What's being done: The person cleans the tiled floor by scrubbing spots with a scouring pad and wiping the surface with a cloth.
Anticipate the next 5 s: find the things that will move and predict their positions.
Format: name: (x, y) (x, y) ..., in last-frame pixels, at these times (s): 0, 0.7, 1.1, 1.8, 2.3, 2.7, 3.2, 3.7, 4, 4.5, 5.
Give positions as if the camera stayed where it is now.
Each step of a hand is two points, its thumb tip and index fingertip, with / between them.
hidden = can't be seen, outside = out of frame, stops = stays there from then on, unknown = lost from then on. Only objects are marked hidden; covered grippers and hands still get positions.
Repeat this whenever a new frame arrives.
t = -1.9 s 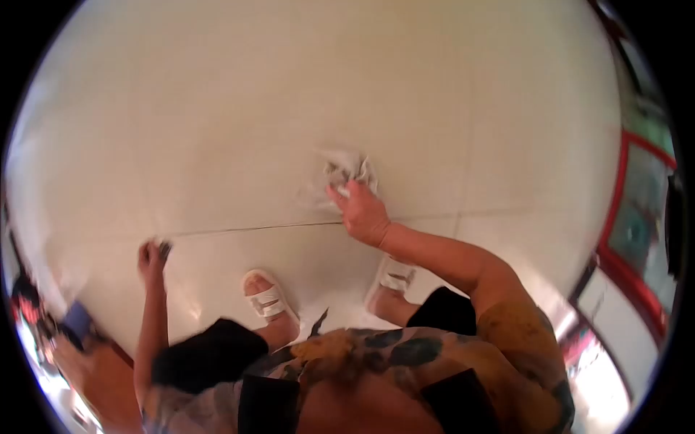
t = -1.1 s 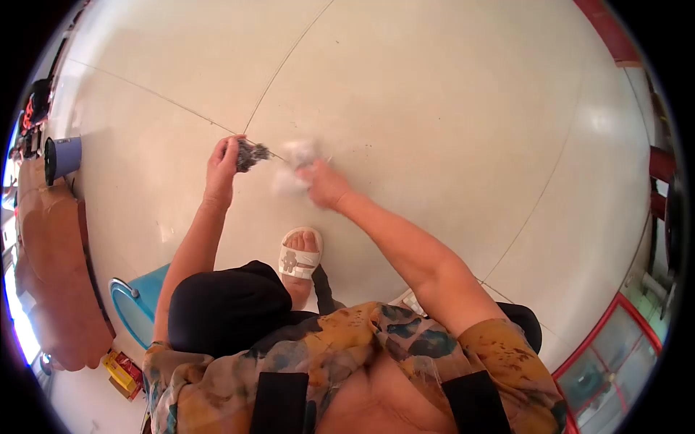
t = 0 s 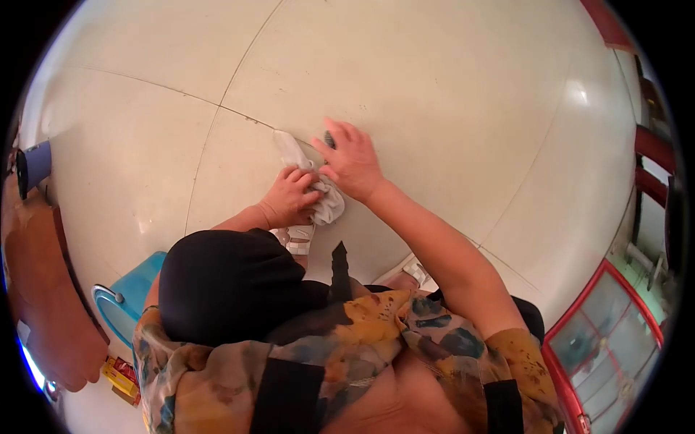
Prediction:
white cleaning cloth: (311, 182) (235, 96) (238, 94) stops
steel wool scouring pad: (330, 140) (354, 125) (381, 83) (391, 94) (346, 120) (360, 144) (427, 73) (429, 79) (449, 79) (424, 86) (361, 148)
left hand: (307, 213)/(322, 196) (243, 102)/(233, 92) (244, 106)/(236, 95) (246, 102)/(237, 91) stops
right hand: (326, 166)/(320, 143) (362, 111)/(359, 106) (371, 93)/(370, 88) (396, 94)/(400, 93) (361, 118)/(359, 119) (370, 139)/(368, 139) (433, 74)/(440, 74) (436, 78)/(440, 81) (447, 82)/(450, 85) (435, 81)/(439, 83) (373, 136)/(377, 136)

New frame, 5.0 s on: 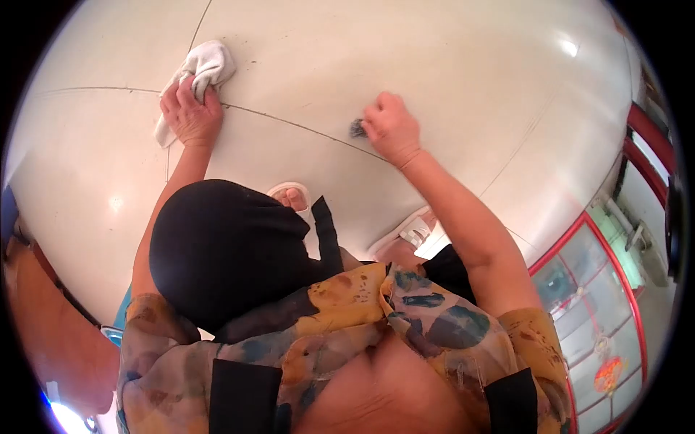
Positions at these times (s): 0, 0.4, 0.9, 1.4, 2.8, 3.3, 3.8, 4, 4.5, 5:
white cleaning cloth: (200, 76) (198, 78) (255, 65) (99, 105) (145, 60) (145, 60) (144, 61) (144, 61) (145, 59) (148, 52)
steel wool scouring pad: (358, 128) (362, 141) (334, 176) (459, 120) (216, 57) (213, 8) (230, 66) (201, 37) (259, 2) (373, 14)
left hand: (209, 85)/(194, 75) (209, 85)/(193, 76) (272, 88)/(280, 69) (115, 99)/(113, 102) (169, 54)/(151, 49) stops
right hand: (372, 113)/(377, 113) (369, 129)/(376, 127) (336, 174)/(338, 161) (467, 115)/(466, 116) (235, 48)/(243, 47) (232, 21)/(233, 19) (243, 67)/(244, 63) (221, 44)/(222, 40) (275, 18)/(276, 14) (395, 22)/(401, 14)

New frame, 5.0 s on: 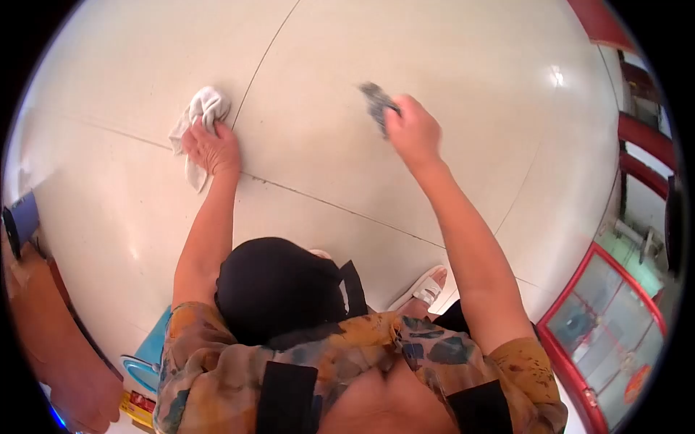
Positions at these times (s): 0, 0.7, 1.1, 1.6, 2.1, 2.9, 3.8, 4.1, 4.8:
white cleaning cloth: (201, 122) (454, 103) (167, 182) (324, 138) (343, 207) (224, 219) (149, 230) stops
steel wool scouring pad: (379, 106) (461, 179) (459, 178) (459, 179) (458, 178) (430, 199) (268, 186) (227, 177) (264, 183)
left hand: (216, 123)/(202, 118) (442, 108)/(459, 107) (174, 182)/(171, 165) (317, 159)/(336, 144) (333, 213)/(346, 201) (246, 228)/(232, 219) (159, 217)/(149, 223) stops
right hand: (396, 112)/(400, 104) (455, 185)/(467, 170) (455, 183)/(467, 170) (455, 182)/(468, 169) (456, 181)/(467, 170) (432, 201)/(438, 182) (283, 193)/(272, 182) (241, 181)/(234, 175) (267, 184)/(261, 180)

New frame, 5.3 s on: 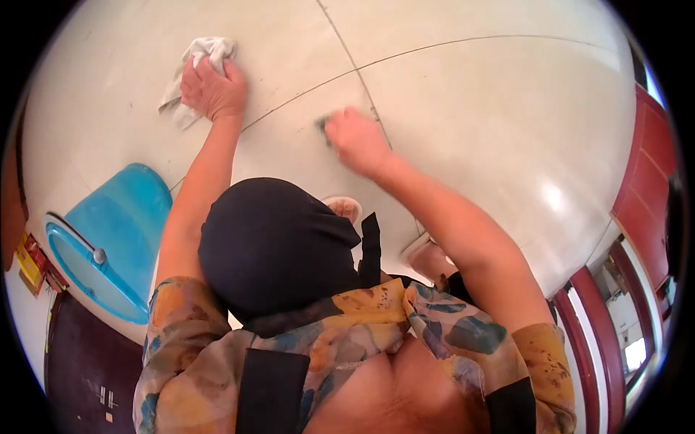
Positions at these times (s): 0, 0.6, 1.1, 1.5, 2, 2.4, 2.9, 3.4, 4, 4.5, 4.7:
white cleaning cloth: (200, 72) (200, 73) (193, 69) (355, 80) (448, 127) (443, 115) (446, 115) (447, 116) (546, 195) (534, 156) (489, 144)
steel wool scouring pad: (326, 128) (343, 98) (512, 167) (532, 180) (559, 125) (551, 114) (594, 102) (575, 103) (502, 161) (392, 237) (392, 237)
left hand: (228, 62)/(210, 58) (229, 60)/(210, 56) (210, 67)/(193, 62) (375, 66)/(361, 57) (453, 128)/(450, 111) (442, 119)/(443, 106) (443, 118)/(445, 106) (446, 117)/(447, 107) (543, 200)/(540, 179) (440, 175)/(452, 134) (439, 174)/(450, 133)
right hand: (342, 128)/(343, 128) (338, 110)/(339, 109) (525, 185)/(524, 180) (541, 183)/(542, 181) (559, 132)/(558, 131) (558, 126)/(558, 128) (586, 95)/(582, 96) (568, 105)/(565, 106) (549, 206)/(555, 192) (539, 160)/(541, 156) (503, 131)/(502, 120)

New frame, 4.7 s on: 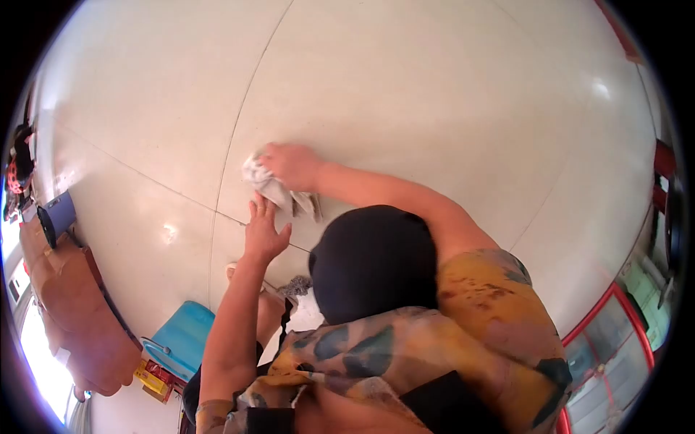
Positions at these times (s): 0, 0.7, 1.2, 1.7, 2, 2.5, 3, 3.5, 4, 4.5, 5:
white cleaning cloth: (276, 184) (280, 39) (458, 152) (288, 179) (307, 189) (342, 105) (475, 193) (280, 95) (316, 177) (282, 214) (307, 232)
steel wool scouring pad: (295, 286) (295, 286) (295, 286) (296, 276) (297, 269) (277, 243) (299, 233) (290, 240) (267, 226) (236, 219) (299, 190)
left hand: (287, 227)/(269, 195) (282, 225)/(267, 196) (292, 287)/(272, 272) (318, 301)/(308, 292) (299, 272)/(293, 263) (285, 246)/(272, 239) (304, 237)/(290, 227) (292, 245)/(277, 235) (267, 227)/(256, 223) (242, 219)/(234, 219) (305, 202)/(284, 180)
right hand: (283, 159)/(273, 154) (287, 39)/(293, 15) (467, 161)/(471, 139) (306, 183)/(290, 169) (327, 189)/(313, 176) (352, 110)/(356, 88) (471, 193)/(478, 175) (296, 108)/(279, 90) (329, 174)/(309, 161) (294, 205)/(270, 198) (304, 194)/(293, 166)

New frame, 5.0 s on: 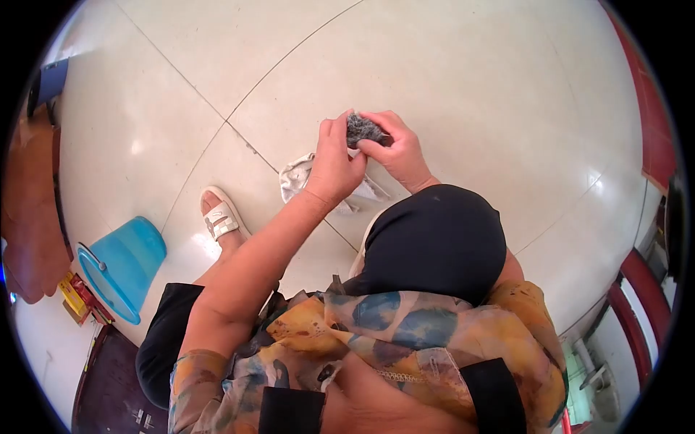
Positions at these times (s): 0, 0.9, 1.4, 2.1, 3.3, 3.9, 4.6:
steel wool scouring pad: (365, 130) (368, 73) (359, 67) (365, 96) (361, 29) (469, 33) (475, 14)
left hand: (355, 148)/(347, 115) (67, 276)/(66, 257) (71, 274)/(72, 252) (75, 280)/(74, 258) (77, 265)/(76, 243) (369, 81)/(345, 32) (372, 82)/(343, 32)
right hand: (364, 138)/(367, 106) (383, 74)/(378, 68) (372, 73)/(365, 68) (366, 112)/(373, 104) (364, 39)/(367, 40) (473, 37)/(475, 29) (485, 11)/(485, 10)

